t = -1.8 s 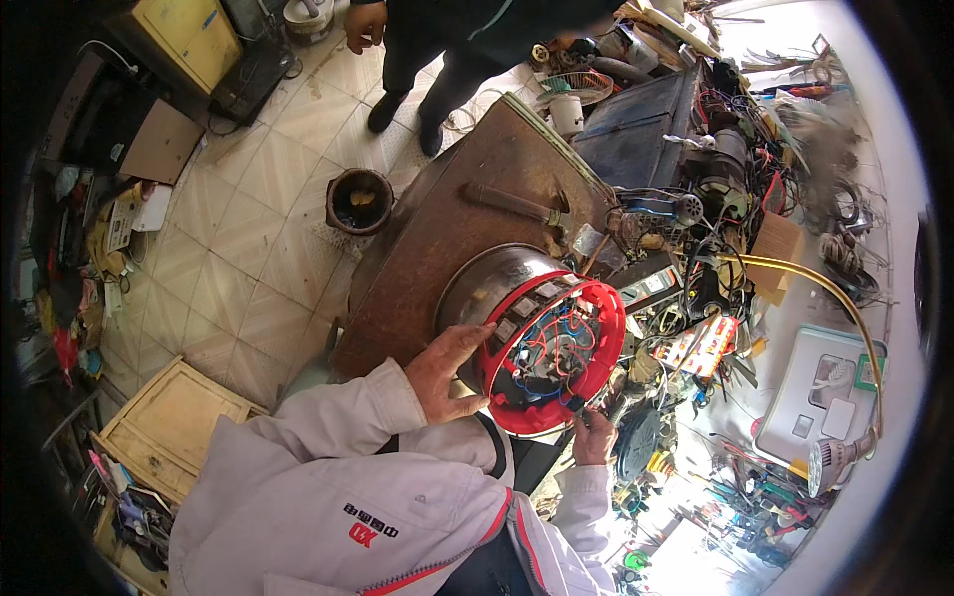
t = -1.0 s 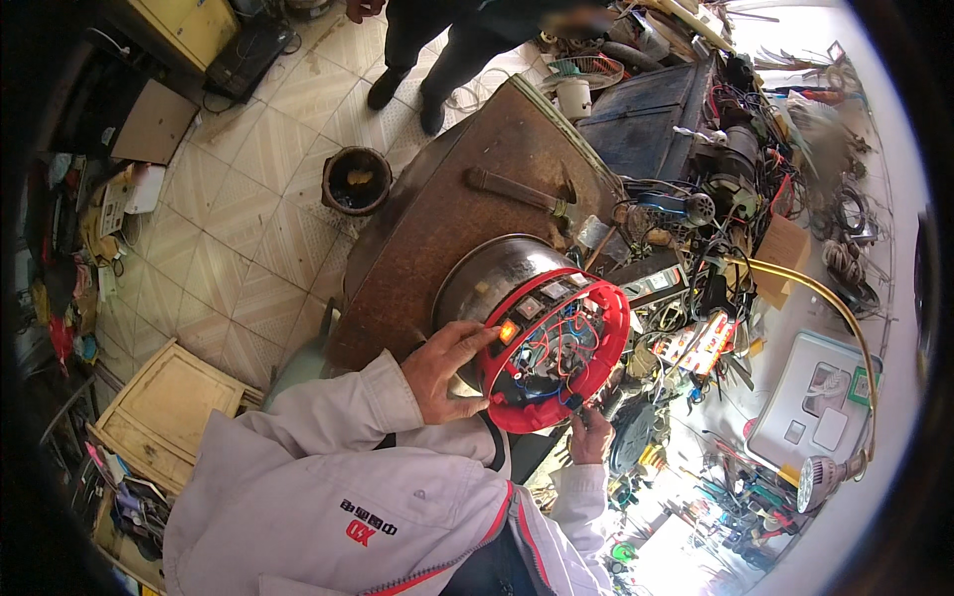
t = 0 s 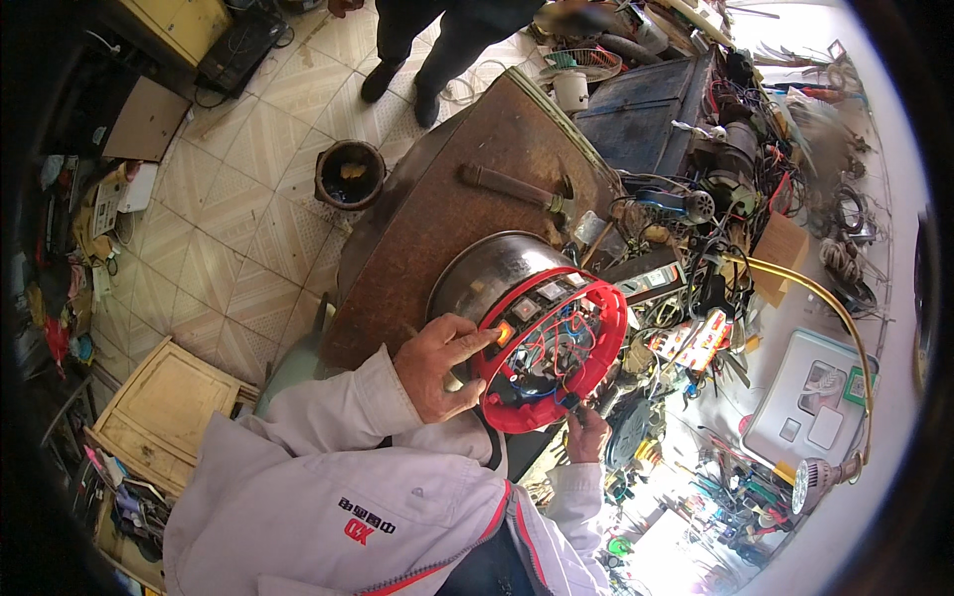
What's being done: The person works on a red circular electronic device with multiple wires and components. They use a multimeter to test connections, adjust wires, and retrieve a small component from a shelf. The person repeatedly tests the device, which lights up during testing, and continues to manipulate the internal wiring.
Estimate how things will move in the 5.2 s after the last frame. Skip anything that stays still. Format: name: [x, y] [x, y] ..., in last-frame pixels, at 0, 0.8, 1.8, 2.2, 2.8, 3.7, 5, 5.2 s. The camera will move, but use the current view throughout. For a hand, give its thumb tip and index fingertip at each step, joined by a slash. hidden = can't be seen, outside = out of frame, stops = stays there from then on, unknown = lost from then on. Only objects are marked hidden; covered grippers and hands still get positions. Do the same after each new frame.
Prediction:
left hand: [479, 388]/[497, 330] [480, 386]/[490, 333] [492, 343]/[519, 302] [482, 323]/[518, 302] [475, 328]/[519, 300] [463, 354]/[495, 336] [471, 390]/[493, 340] [471, 389]/[494, 340]

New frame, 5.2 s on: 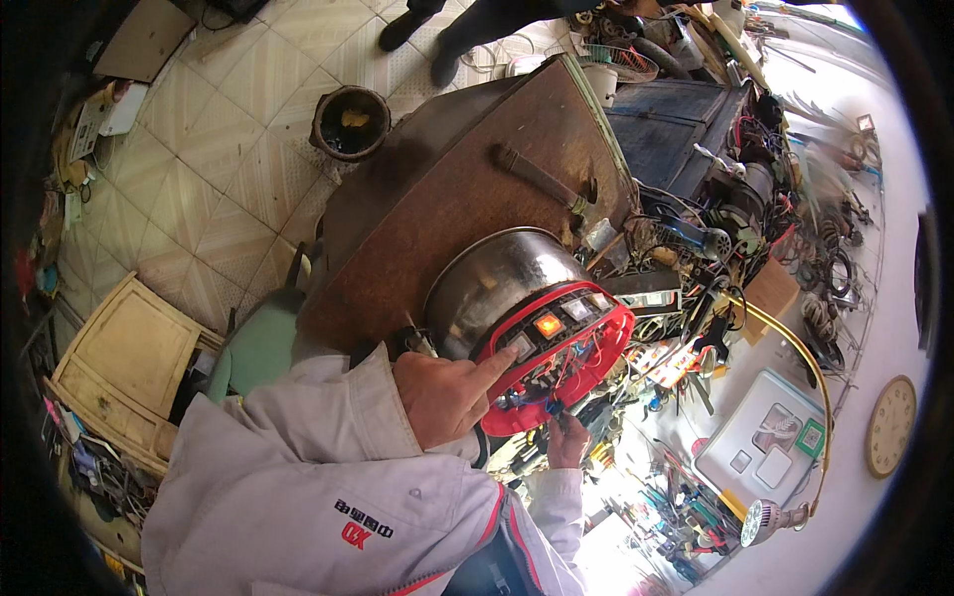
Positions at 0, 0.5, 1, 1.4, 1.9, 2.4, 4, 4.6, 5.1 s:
steel electric pot with red base and exposed wires: [529, 328] [528, 329] [530, 332] [528, 333] [529, 331] [537, 334] [539, 345] [548, 355] [541, 346]
power cord with black plug: [560, 419] [557, 417] [554, 413] [552, 409] [553, 405] [554, 403] [542, 392] stops
left hand: [472, 394]/[506, 347] [477, 392]/[507, 349] [486, 334]/[516, 300] [472, 361]/[508, 316] [481, 353]/[516, 310] [507, 348]/[509, 264] [480, 373]/[474, 300] [520, 423]/[552, 401] [511, 415]/[522, 396]
right hand: [551, 420]/[557, 411] [550, 420]/[556, 412] [544, 413]/[552, 407] [543, 408]/[550, 404] [544, 407]/[550, 402] [544, 405]/[549, 403] [532, 394]/[551, 380] stops

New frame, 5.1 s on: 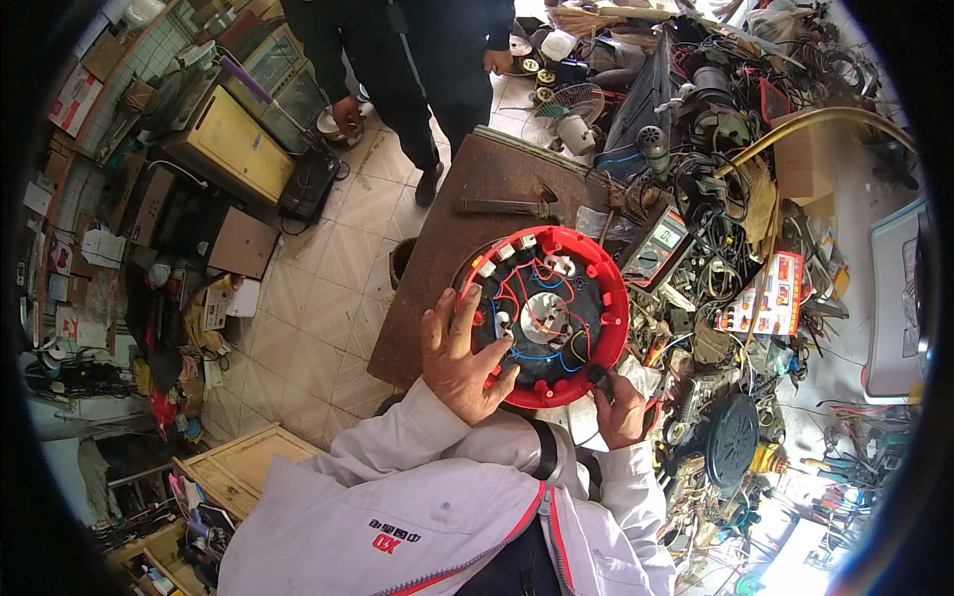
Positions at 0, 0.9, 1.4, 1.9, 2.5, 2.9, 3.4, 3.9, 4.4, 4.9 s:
power cord with black plug: [604, 384] [607, 380] [610, 381] [596, 381] [672, 385] [737, 349] hidden hidden hidden hidden
left hand: [510, 370]/[504, 342] [511, 324]/[470, 277] [508, 320]/[472, 274] [497, 322]/[461, 281] [480, 318]/[451, 277] [475, 316]/[448, 274] [479, 320]/[450, 281] [492, 315]/[454, 278] stops
right hand: [597, 391]/[605, 374] [597, 380]/[607, 357] [595, 373]/[602, 354] [588, 390]/[599, 357] [656, 391]/[674, 379] [725, 346]/[733, 341] [674, 337]/[695, 326] [553, 351]/[591, 251] [567, 275]/[622, 132] [535, 407]/[527, 334]

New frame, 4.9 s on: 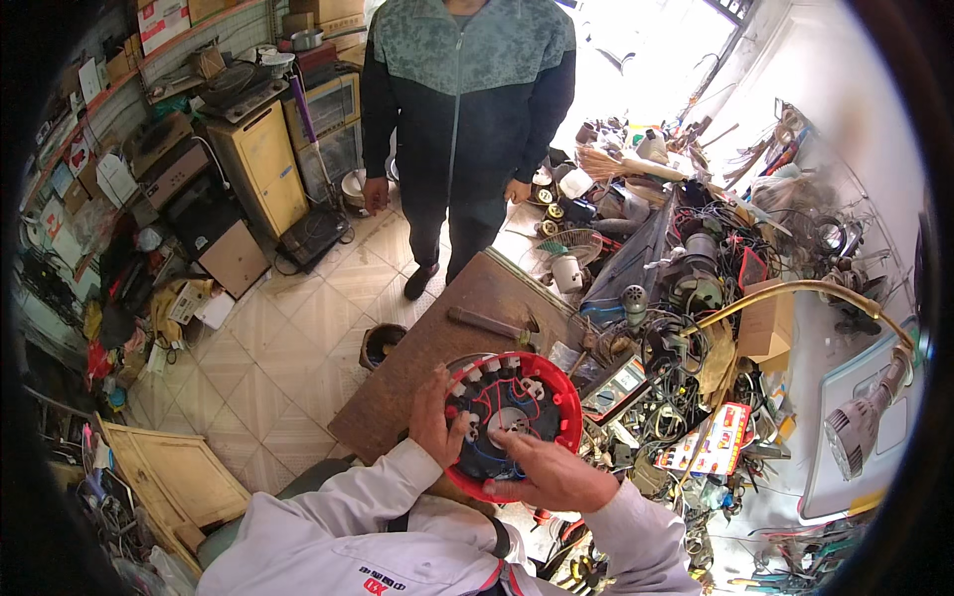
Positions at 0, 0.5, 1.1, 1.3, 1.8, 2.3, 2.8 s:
right hand: [491, 491]/[495, 433] [636, 485]/[516, 416] [546, 368]/[489, 324] [647, 554]/[553, 511] [562, 532]/[548, 535] [551, 505]/[540, 495] [546, 518]/[534, 513]

